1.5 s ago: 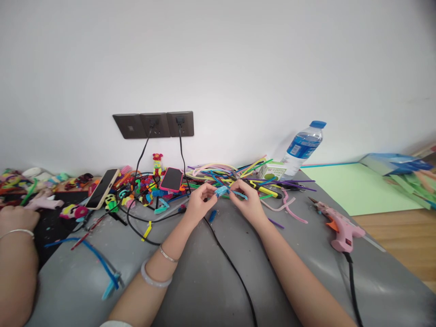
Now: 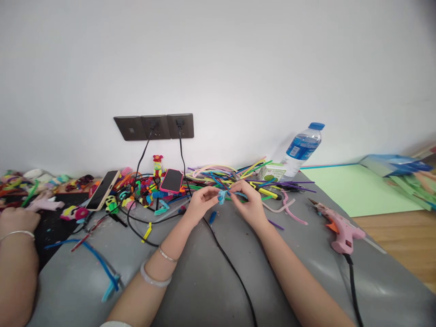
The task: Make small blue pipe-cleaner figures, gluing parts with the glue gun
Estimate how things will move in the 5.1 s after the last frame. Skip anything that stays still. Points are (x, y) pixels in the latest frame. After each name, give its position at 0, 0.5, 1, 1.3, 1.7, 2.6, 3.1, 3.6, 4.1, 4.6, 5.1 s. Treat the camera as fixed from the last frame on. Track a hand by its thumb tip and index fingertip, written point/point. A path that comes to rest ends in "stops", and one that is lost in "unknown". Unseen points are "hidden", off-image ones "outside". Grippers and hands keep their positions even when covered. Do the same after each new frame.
small light-blue pipe-cleaner figure: (222, 196) (222, 197) (222, 197) (222, 197) (220, 195) (218, 192) stops
left hand: (223, 197)/(221, 192) (223, 198)/(223, 192) (223, 197)/(221, 192) (223, 197)/(221, 193) (221, 195)/(219, 191) (217, 191)/(215, 187) (217, 191)/(214, 189) (215, 189)/(213, 187) stops
right hand: (232, 192)/(231, 195) (231, 192)/(229, 194) (229, 193)/(226, 194) (228, 193)/(225, 194) (228, 193)/(222, 193) (230, 191)/(224, 192) (228, 193)/(221, 194) (225, 196)/(218, 194) (224, 198)/(221, 194) (227, 194)/(225, 195) (226, 195)/(221, 195)

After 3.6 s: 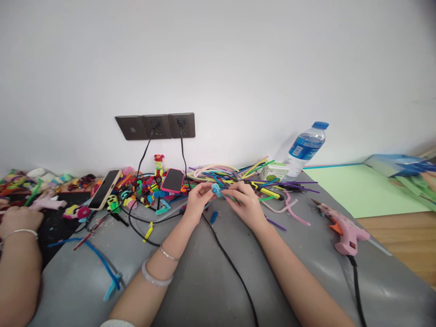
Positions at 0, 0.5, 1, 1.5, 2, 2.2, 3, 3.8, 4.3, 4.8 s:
pink hot glue gun: (344, 227) (344, 227) (344, 227) (344, 227) (344, 227) (344, 227) (344, 227) (357, 227) (362, 228) (300, 196)

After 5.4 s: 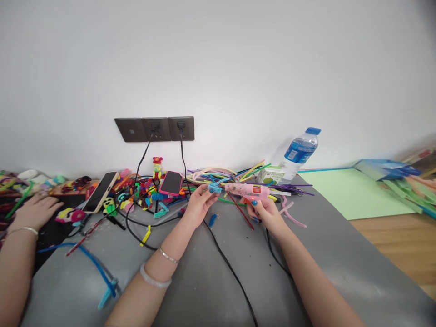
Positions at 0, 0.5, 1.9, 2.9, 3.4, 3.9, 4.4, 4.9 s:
pink hot glue gun: (251, 192) (248, 193) (250, 195) (343, 224) (343, 225) (337, 225) stops
right hand: (251, 199)/(243, 208) (248, 200)/(243, 209) (248, 201)/(253, 215) (335, 228)/(329, 228) (339, 234)/(355, 248) (326, 219)/(324, 217) (229, 187)/(228, 187) (229, 191)/(228, 193)

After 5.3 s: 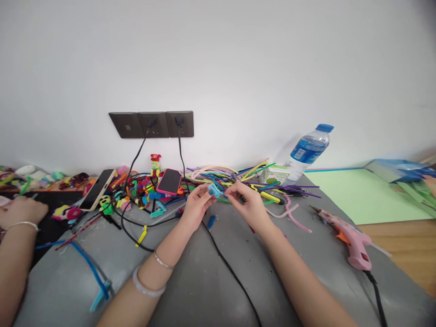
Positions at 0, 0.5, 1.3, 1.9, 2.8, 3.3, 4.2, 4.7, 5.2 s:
right hand: (228, 194)/(227, 197) (227, 197)/(225, 199) (225, 196)/(222, 192) (223, 206)/(218, 190) (223, 202)/(220, 192) stops

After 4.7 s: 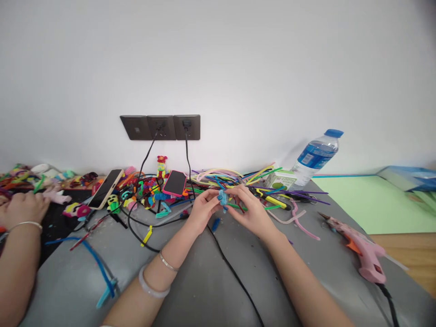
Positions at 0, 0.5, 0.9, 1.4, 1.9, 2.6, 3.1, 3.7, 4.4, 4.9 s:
left hand: (223, 197)/(220, 195) (223, 198)/(222, 193) (226, 200)/(226, 192) (226, 201)/(227, 192) (226, 203)/(227, 191) (226, 205)/(225, 196) (225, 206)/(227, 198) (226, 207)/(228, 199) (225, 210)/(229, 197) (226, 210)/(230, 198)
right hand: (228, 206)/(224, 195) (228, 204)/(224, 194) (228, 204)/(224, 193) (229, 203)/(225, 193) (229, 205)/(225, 194) (235, 194)/(231, 192) (233, 197)/(229, 192) stops

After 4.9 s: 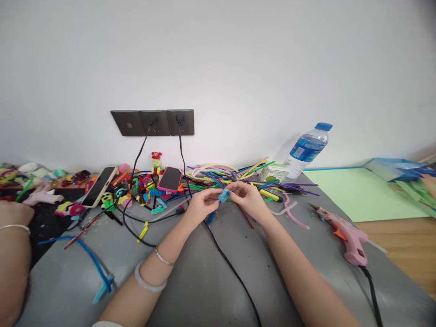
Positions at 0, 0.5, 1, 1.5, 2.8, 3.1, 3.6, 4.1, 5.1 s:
left hand: (220, 204)/(224, 192) (222, 205)/(224, 192) (221, 203)/(223, 192) (220, 197)/(218, 186) (216, 195)/(218, 189) (217, 193)/(219, 188) (215, 191)/(216, 185) stops

